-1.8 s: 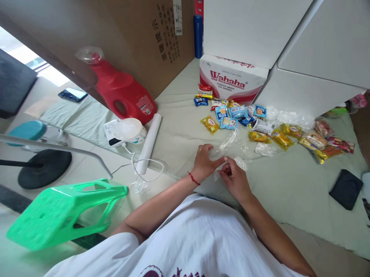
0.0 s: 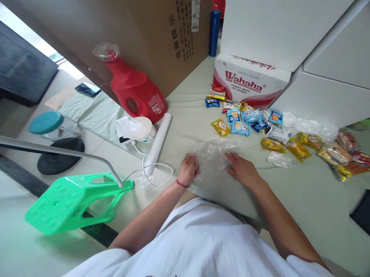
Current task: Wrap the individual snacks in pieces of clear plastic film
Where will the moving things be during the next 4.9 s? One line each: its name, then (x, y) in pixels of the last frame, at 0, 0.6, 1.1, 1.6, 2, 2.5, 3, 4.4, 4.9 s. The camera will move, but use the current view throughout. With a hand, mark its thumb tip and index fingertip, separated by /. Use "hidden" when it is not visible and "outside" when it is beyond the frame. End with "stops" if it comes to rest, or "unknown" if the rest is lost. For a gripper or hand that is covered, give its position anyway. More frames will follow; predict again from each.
clear plastic film sheet: (213, 158) (210, 166) (222, 163) (224, 164) (224, 171) (225, 176) stops
light blue snack packet: (251, 116) (251, 116) (251, 116) (251, 116) (251, 116) (245, 113) (252, 136) (223, 161) (221, 165)
left hand: (197, 153)/(194, 161) (193, 160)/(194, 157) (202, 172)/(204, 157) (205, 159)/(209, 160) (212, 152)/(214, 145) stops
right hand: (229, 168)/(224, 155) (245, 174)/(246, 166) (250, 150)/(249, 151) (210, 192)/(205, 179) (237, 224)/(228, 209) (237, 113)/(239, 104) (255, 136)/(256, 138) (225, 157)/(227, 149) (217, 172)/(219, 156)

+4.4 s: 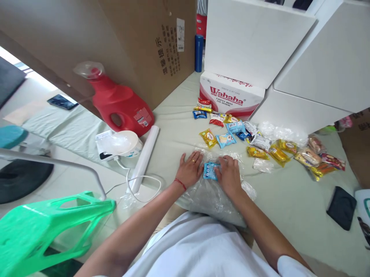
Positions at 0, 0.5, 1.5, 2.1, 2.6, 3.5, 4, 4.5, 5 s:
clear plastic film sheet: (215, 187) (215, 187) (215, 187) (215, 187) (215, 187) (210, 186) (213, 173) (216, 168) (219, 170)
light blue snack packet: (213, 171) (211, 175) (210, 176) (213, 180) (213, 180) (213, 180) (213, 180) (213, 180) (217, 182)
dark blue snack packet: (199, 115) (199, 115) (199, 115) (199, 115) (200, 127) (216, 174) (216, 174) (216, 174) (220, 173)
left hand: (203, 165)/(205, 155) (203, 165)/(205, 155) (203, 165)/(204, 155) (202, 165)/(203, 155) (202, 165)/(204, 155) (190, 201)/(199, 191) (188, 176)/(190, 179) (185, 150)/(188, 147) (210, 173)/(216, 169)
right hand: (214, 166)/(215, 158) (207, 182)/(208, 166) (210, 172)/(209, 159) (226, 129)/(223, 127) (202, 131)/(202, 124) (226, 210)/(223, 201) (241, 194)/(238, 196) (248, 164)/(249, 167) (241, 160)/(236, 156)

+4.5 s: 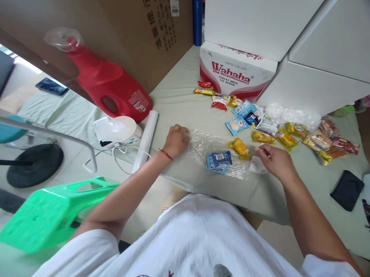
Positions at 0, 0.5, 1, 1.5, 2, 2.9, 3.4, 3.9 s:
clear plastic film sheet: (219, 154) (222, 156) (216, 154) (214, 152) (211, 151) (217, 153) (218, 155) (212, 157)
left hand: (186, 136)/(189, 133) (212, 159)/(219, 155) (208, 158)/(209, 157) (209, 152)/(209, 153) (210, 167)/(216, 163) (216, 163)/(217, 164) (214, 163)/(215, 164) (214, 164)/(213, 168)
right hand: (252, 150)/(254, 152) (246, 145)/(240, 141) (226, 163)/(218, 157) (215, 161)/(213, 158) (215, 160)/(215, 158) (233, 164)/(236, 166) (220, 142)/(222, 143) (219, 162)/(222, 169)

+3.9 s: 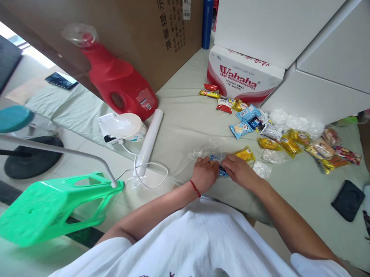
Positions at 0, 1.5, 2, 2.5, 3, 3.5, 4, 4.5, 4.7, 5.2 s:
clear plastic film sheet: (214, 158) (215, 158) (216, 161) (214, 164) (209, 169) (226, 168) (225, 168) (230, 168) (233, 170) (312, 172)
light blue snack packet: (221, 171) (218, 172) (216, 169) (215, 165) (214, 169) (222, 169) (220, 167) (227, 163) (230, 168) (312, 172)
left hand: (217, 166)/(215, 170) (214, 167)/(216, 173) (220, 160)/(209, 142) (204, 149)/(199, 148) (196, 162)/(185, 162) (218, 166)/(220, 170) (218, 166)/(209, 156) (227, 185)/(232, 175) (227, 193)/(232, 178) (193, 165)/(192, 158)
right hand: (223, 165)/(224, 171) (219, 168)/(210, 160) unknown

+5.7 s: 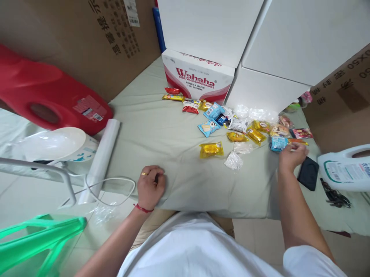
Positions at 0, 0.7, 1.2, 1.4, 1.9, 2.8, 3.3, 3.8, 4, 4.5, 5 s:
clear plastic film sheet: hidden hidden (201, 169) (199, 171) (196, 174) (194, 174) (200, 175) (195, 177) (196, 183) (194, 181) (197, 167)
left hand: (161, 175)/(164, 174) (161, 176)/(165, 177) (198, 174)/(195, 178) (199, 177)/(196, 180) (181, 170)/(178, 171) (183, 175)/(184, 176) (179, 173)/(176, 175) (174, 152)/(179, 154) (197, 166)/(192, 168) (187, 164)/(188, 172) (163, 157)/(166, 166)

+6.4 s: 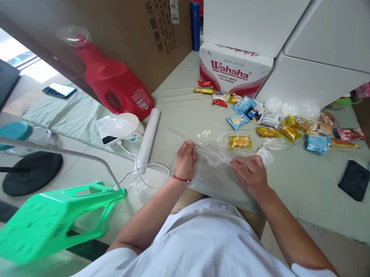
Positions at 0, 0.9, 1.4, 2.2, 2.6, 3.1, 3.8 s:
yellow snack packet: (240, 142) (240, 142) (240, 142) (230, 153) (235, 151) (221, 159) (221, 159)
small wad of plastic film: (265, 156) (265, 156) (264, 158) (277, 161) stops
clear plastic film sheet: (220, 150) (229, 165) (225, 170) stops
left hand: (192, 138)/(196, 146) (221, 161)/(222, 152) (207, 150)/(215, 145) (215, 154)/(220, 144) (205, 156)/(207, 142) stops
right hand: (235, 166)/(228, 164) (258, 168)/(256, 169) (260, 151)/(258, 141) (235, 160)/(235, 150) (236, 158)/(237, 148) (232, 162)/(224, 154) (255, 129)/(251, 124)

